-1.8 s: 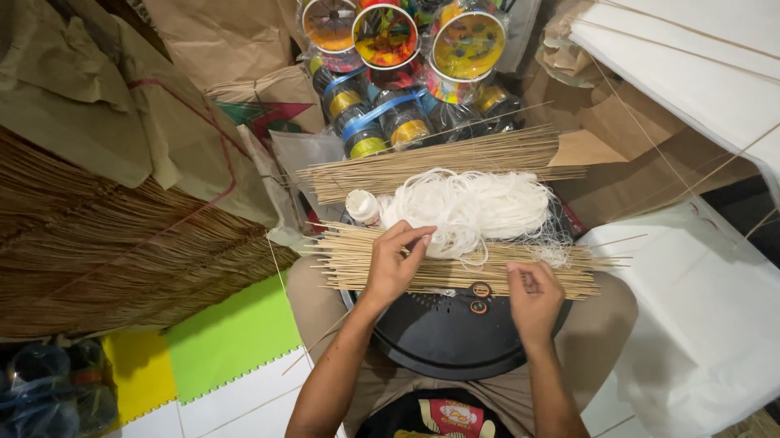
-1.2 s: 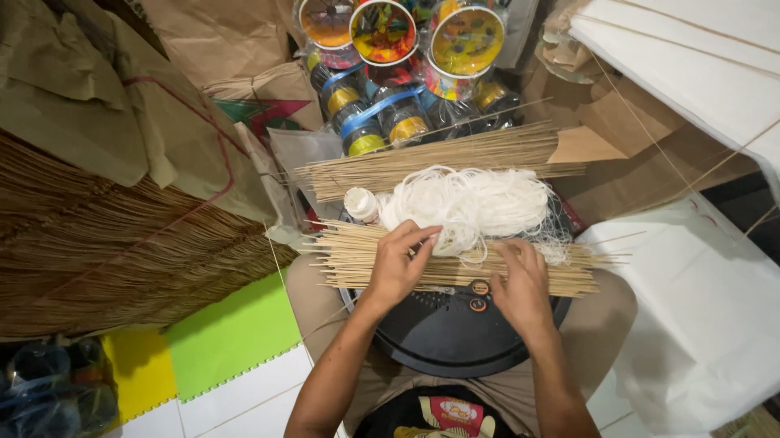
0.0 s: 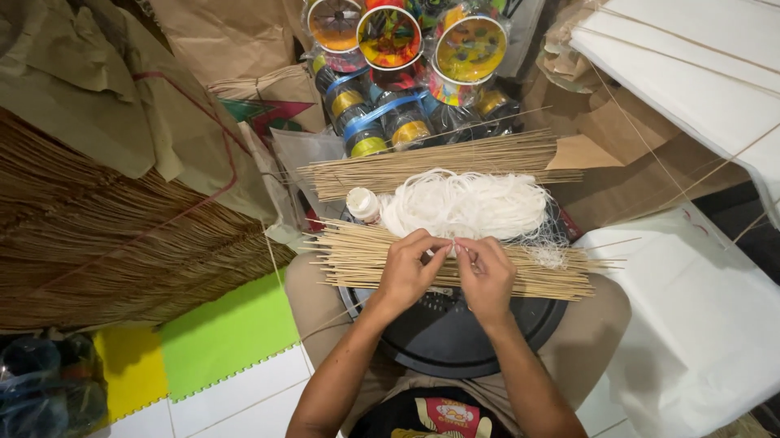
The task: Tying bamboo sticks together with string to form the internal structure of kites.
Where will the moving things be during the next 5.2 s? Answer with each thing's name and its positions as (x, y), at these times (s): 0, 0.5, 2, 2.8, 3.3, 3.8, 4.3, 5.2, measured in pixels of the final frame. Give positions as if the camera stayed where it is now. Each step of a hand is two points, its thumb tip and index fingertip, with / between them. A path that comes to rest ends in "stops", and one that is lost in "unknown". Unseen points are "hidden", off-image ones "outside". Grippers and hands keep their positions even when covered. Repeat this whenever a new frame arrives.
right hand: (457, 247)/(454, 240) (459, 248)/(458, 242) (460, 250)/(458, 249) (466, 281)/(464, 282) (462, 261)/(460, 240) (456, 258)/(459, 232) (460, 256)/(461, 229) (449, 266)/(446, 242)

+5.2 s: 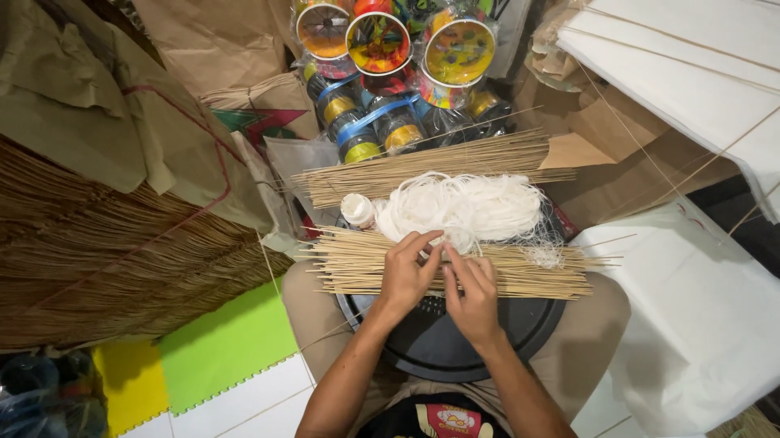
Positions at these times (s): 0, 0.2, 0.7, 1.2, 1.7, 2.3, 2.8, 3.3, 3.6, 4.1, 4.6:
crossed bamboo kite frame: (301, 348) (302, 347) (301, 347) (301, 348) (301, 352) (304, 355) (235, 273) (219, 198) (277, 125) (275, 138) (286, 126)
thin white tying string: (444, 248) (445, 250) (460, 248) (454, 247) (469, 242) (480, 242) (455, 257) (463, 269) (465, 278) (453, 289) (446, 318)
left hand: (441, 249)/(445, 236) (438, 246)/(445, 236) (440, 246)/(447, 236) (440, 246)/(447, 237) (423, 233)/(428, 224) (421, 228)/(427, 221) (451, 263)/(449, 269) (454, 272)/(458, 265) (381, 237)/(322, 213) (320, 174)/(335, 160) (319, 169)/(335, 156)
right hand: (447, 266)/(444, 242) (446, 269)/(444, 254) (475, 260)/(483, 246) (458, 260)/(454, 258) (512, 262)/(505, 258) (540, 269)/(537, 264) (459, 274)/(453, 256) (463, 282)/(460, 272) (469, 284)/(465, 278) (466, 292)/(460, 292) (462, 319)/(456, 317)

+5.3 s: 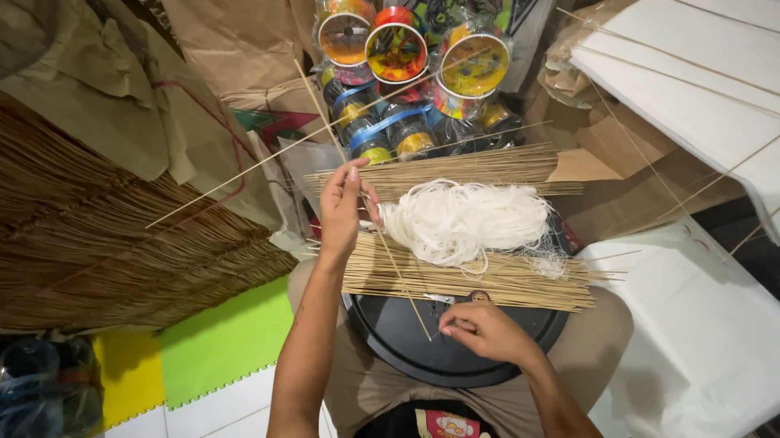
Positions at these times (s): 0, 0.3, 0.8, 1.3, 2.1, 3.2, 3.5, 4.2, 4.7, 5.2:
crossed bamboo kite frame: (329, 125) (360, 134) (401, 157) (434, 192) (449, 207) (452, 213) (450, 214) (452, 217) stops
thin white tying string: (436, 335) (436, 344) (447, 352) (444, 330) (448, 318) stops
left hand: (353, 173)/(368, 160) (378, 183)/(393, 172) (410, 202)/(427, 193) (438, 233)/(455, 224) (451, 253)/(468, 251) (449, 234)/(458, 227) (451, 234)/(458, 230) (452, 235)/(458, 232) stops
right hand: (448, 331)/(444, 331) (438, 338)/(440, 335) (449, 323)/(456, 315) (462, 263)/(474, 262) (461, 229)/(464, 225) (457, 227)/(464, 225) (461, 227)/(466, 222) (459, 228)/(466, 226) (460, 231)/(471, 230) (457, 228)/(461, 225)

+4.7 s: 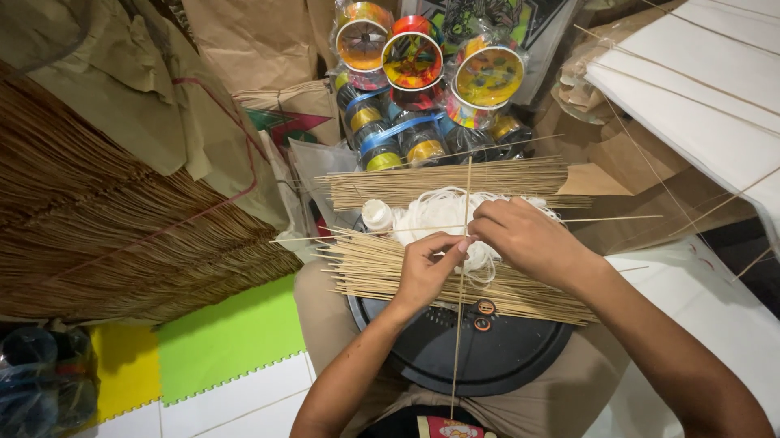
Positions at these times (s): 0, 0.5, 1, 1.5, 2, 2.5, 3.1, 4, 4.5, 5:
crossed bamboo kite frame: (467, 225) (466, 228) (466, 227) (467, 228) (468, 230) (468, 230) (442, 216) (410, 204) (399, 195) (400, 200)
thin white tying string: (461, 326) (460, 326) (459, 326) (459, 327) (460, 327) (461, 327) (487, 322) (487, 318) stops
left hand: (465, 245)/(471, 242) (465, 245)/(470, 241) (463, 246)/(470, 239) (464, 246)/(471, 239) (463, 248)/(472, 238) (463, 248)/(472, 239) (441, 236)/(447, 227) (410, 219)/(415, 211) (400, 213)/(406, 206) (401, 218)/(403, 207)
right hand: (472, 236)/(483, 236) (469, 234)/(473, 231) (469, 234)/(469, 227) (479, 234)/(479, 232) (473, 235)/(475, 231) (473, 233)/(472, 229) (522, 226)/(523, 219) (546, 223)/(550, 220) stops

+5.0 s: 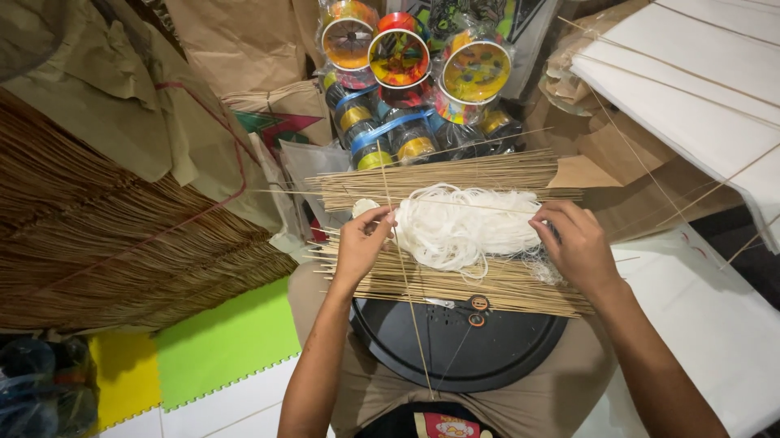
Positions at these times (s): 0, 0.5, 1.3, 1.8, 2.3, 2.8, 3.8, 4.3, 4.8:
crossed bamboo kite frame: (389, 201) (389, 213) (385, 214) (380, 215) (377, 213) (377, 206) (375, 204) (376, 206) (375, 212)
left hand: (390, 218)/(392, 208) (499, 224)/(509, 206) (502, 222)/(511, 222) (509, 225)/(525, 225) (508, 227)/(527, 227) stops
right hand: (533, 222)/(536, 219) (531, 227)/(533, 222) (537, 231)/(538, 227) (540, 232)/(540, 227) (542, 235)/(541, 231) (544, 234)/(543, 231) (547, 237)/(545, 236) (546, 238)/(544, 235) (538, 244)/(538, 242)

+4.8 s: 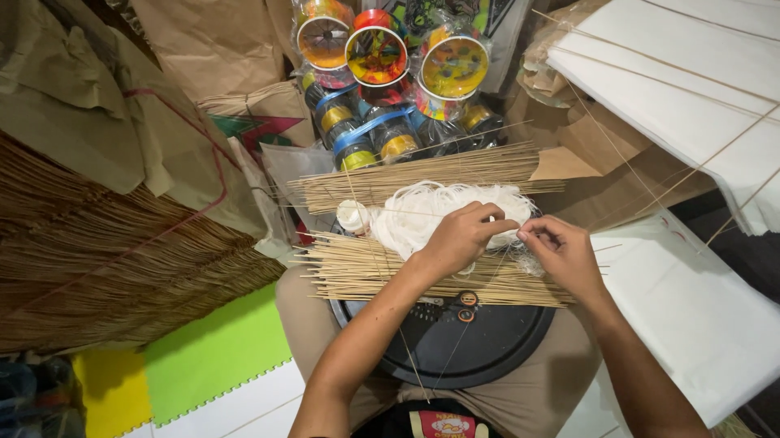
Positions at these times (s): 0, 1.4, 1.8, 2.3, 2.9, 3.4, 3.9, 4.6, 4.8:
crossed bamboo kite frame: (358, 212) (351, 216) (352, 218) (350, 221) (345, 225) (353, 224) (352, 233) stops
right hand: (521, 237)/(521, 234) (521, 241)/(520, 236) (522, 234)/(520, 230) (518, 242)/(516, 238) (511, 244)/(511, 239) (521, 235)/(518, 232) (511, 248)/(510, 247) (515, 244)/(514, 224) (507, 245)/(512, 217)

